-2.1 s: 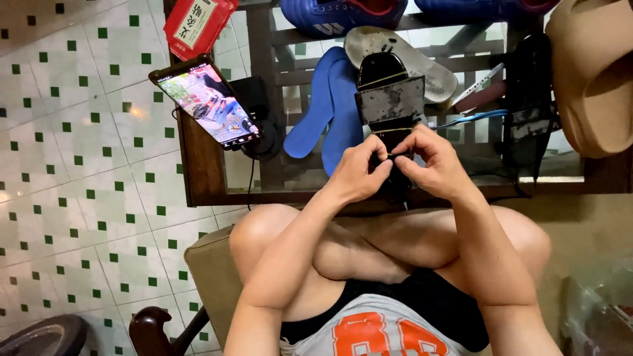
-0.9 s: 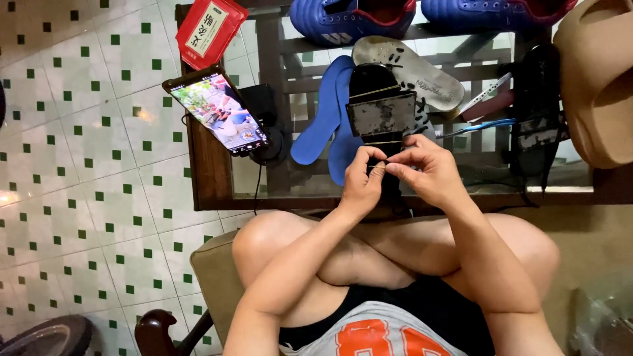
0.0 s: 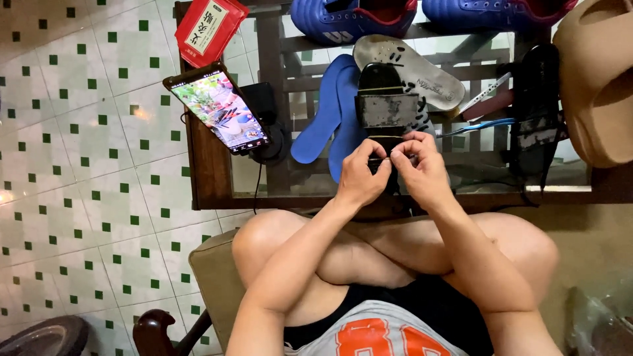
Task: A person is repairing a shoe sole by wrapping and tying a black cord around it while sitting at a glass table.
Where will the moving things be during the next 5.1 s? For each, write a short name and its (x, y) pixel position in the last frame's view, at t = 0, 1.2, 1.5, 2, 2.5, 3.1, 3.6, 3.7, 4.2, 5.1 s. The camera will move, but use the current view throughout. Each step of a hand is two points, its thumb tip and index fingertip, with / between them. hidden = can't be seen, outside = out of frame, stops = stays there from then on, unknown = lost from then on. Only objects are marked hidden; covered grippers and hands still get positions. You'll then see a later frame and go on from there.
black slide sandal with worn grey strap: (388, 127) (399, 130) (399, 130) (409, 137) (399, 128) (390, 124) (375, 113) (366, 109) (362, 108) (381, 115)
black cord: (389, 158) (403, 159) (421, 159) (408, 184) (423, 174) (415, 174) (416, 172) (410, 168) (442, 171) (412, 144)
left hand: (386, 160)/(383, 157) (402, 170)/(382, 156) (400, 171)/(382, 156) (405, 182)/(391, 166) (396, 171)/(382, 156) (392, 165)/(376, 154) (382, 156)/(365, 147) (377, 153)/(360, 145) (376, 152)/(357, 144) (384, 158)/(372, 149)
right hand: (395, 154)/(394, 155) (411, 157)/(404, 143) (442, 162)/(430, 151) (433, 175)/(425, 170) (465, 183)/(456, 187) (455, 171)/(447, 171) (439, 192)/(431, 179) (433, 193)/(432, 190) (485, 140)/(475, 144) (436, 137)/(434, 139)

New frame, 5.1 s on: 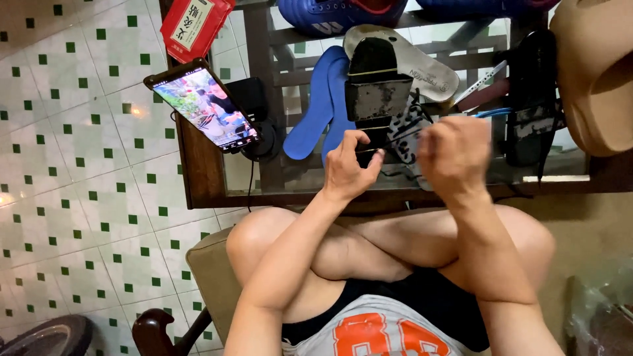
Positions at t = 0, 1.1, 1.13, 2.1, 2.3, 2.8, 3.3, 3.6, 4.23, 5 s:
black slide sandal with worn grey strap: (374, 109) (377, 111) (377, 111) (375, 106) (367, 102) (338, 98) (352, 104) (348, 105) (347, 106) (359, 115)
black cord: (405, 138) (458, 127) (457, 127) (455, 131) (493, 142) (425, 142) (394, 149) (376, 165) (449, 177) (385, 158)
left hand: (378, 153)/(365, 144) (379, 151)/(365, 147) (379, 151)/(365, 147) (378, 150)/(364, 141) (374, 146)/(359, 137) (353, 141)/(341, 135) (368, 150)/(352, 142) (370, 150)/(351, 140) (368, 152)/(355, 150) (370, 160)/(367, 159)
right hand: (430, 130)/(428, 132) (389, 142)/(392, 125) (389, 142)/(392, 126) (541, 124)/(536, 122) outside (450, 224)/(445, 220) (387, 151)/(387, 149) (374, 191)/(377, 187) (368, 204)/(381, 209) (386, 157)/(391, 152)

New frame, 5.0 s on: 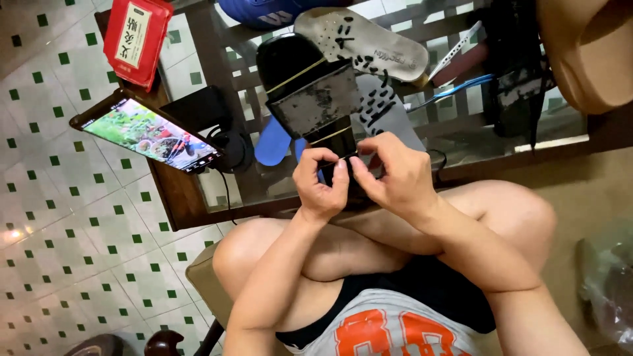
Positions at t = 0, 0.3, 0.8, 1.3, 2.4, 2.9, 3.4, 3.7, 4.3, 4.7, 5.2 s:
black slide sandal with worn grey strap: (318, 115) (320, 115) (315, 115) (305, 114) (326, 118) (319, 114) (313, 115) (306, 114) (306, 111) (300, 110) (292, 108)
left hand: (338, 161)/(335, 161) (345, 162)/(338, 162) (343, 160)/(332, 159) (328, 158)/(323, 158) (349, 163)/(340, 165) (337, 161)/(332, 161) (334, 159)/(328, 158) (332, 157)/(324, 157) stops
right hand: (353, 157)/(358, 150) (360, 160)/(367, 162) (361, 159)/(368, 167) (353, 167)/(351, 163) (361, 159)/(363, 163) (366, 152)/(363, 168) (357, 167)/(357, 157) (364, 163)/(361, 164) (350, 177)/(356, 170) (357, 181)/(356, 182) (350, 176)/(349, 166)

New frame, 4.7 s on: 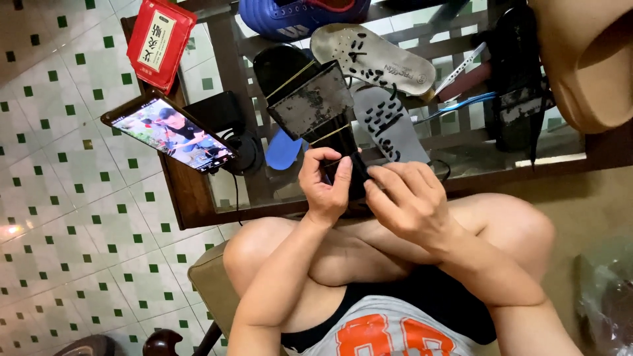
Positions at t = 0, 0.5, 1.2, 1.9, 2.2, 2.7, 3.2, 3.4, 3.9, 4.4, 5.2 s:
black slide sandal with worn grey strap: (315, 115) (307, 112) (305, 110) (359, 119) (361, 114) (349, 121) (345, 124) (344, 125) (344, 122) (339, 121) (350, 120)
black cord: (360, 168) (356, 164) (358, 173) (373, 167) (436, 173) stops
left hand: (343, 157)/(335, 159) (343, 155)/(334, 159) (345, 155)/(332, 155) (375, 168)/(366, 160) (375, 160)/(370, 153) (356, 160)/(359, 162) (351, 158)/(348, 168) (347, 161)/(343, 173) (361, 173)/(344, 178) (356, 167)/(340, 173) (365, 174)/(351, 180)
right hand: (367, 182)/(366, 184) (361, 178)/(360, 168) (364, 192)/(369, 193) (380, 151)/(381, 159) (380, 144)/(378, 150) (372, 149)/(372, 156) (370, 150)/(372, 156) (368, 148)/(373, 157) (369, 150)/(372, 158) (407, 126)/(396, 123) (452, 81)/(455, 90)

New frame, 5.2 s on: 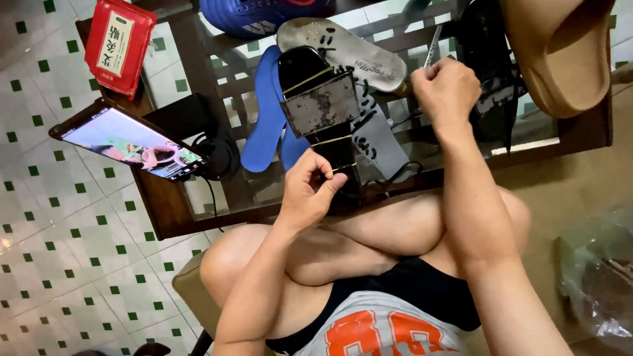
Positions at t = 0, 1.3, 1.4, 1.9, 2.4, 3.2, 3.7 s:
slim metal blade tool: (432, 49) (387, 151) (387, 152) (366, 168) (349, 192) (387, 141) (382, 140)
left hand: (341, 173)/(326, 181) (341, 174)/(323, 178) (339, 174)/(322, 177) (333, 176)/(319, 176) (318, 175)/(309, 180) (329, 174)/(321, 183) (328, 175)/(323, 181)
right hand: (426, 73)/(429, 82) (378, 158)/(387, 152) (378, 158)/(387, 153) (368, 174)/(376, 173) (349, 199)/(352, 206) (383, 142)/(387, 136) (380, 142)/(385, 137)

